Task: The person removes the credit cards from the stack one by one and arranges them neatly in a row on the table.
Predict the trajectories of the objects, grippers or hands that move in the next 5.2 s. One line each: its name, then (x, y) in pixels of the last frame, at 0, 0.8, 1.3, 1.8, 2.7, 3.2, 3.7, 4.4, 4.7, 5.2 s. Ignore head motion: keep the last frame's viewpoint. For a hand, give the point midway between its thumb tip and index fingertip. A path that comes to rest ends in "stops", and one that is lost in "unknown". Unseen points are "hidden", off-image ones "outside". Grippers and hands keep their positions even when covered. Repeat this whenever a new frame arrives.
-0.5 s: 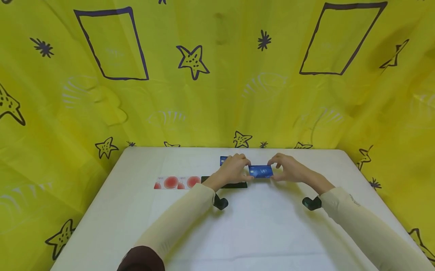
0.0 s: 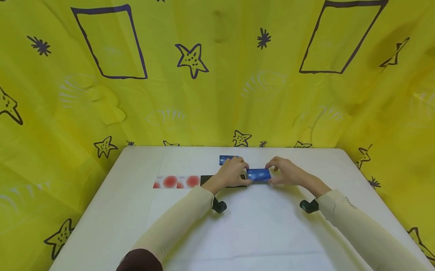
left hand: (254, 176) (252, 179) (252, 180) (252, 181) (252, 181) (252, 181) (252, 181) (251, 177) (246, 173) (241, 169)
right hand: (270, 176) (269, 179) (269, 180) (268, 181) (268, 181) (268, 181) (268, 181) (266, 177) (264, 174) (259, 169)

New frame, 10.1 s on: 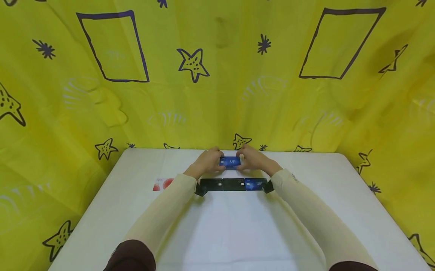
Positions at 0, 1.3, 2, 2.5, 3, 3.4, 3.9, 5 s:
blue VIP credit card: (230, 161) (236, 159) (252, 162) (262, 166) (273, 171) (277, 174) (279, 178) (279, 183)
left hand: (228, 163) (234, 161) (250, 164) (259, 168) (270, 173) (274, 176) (276, 180) (276, 185)
right hand: (240, 164) (246, 161) (263, 164) (273, 169) (284, 174) (289, 177) (290, 180) (290, 185)

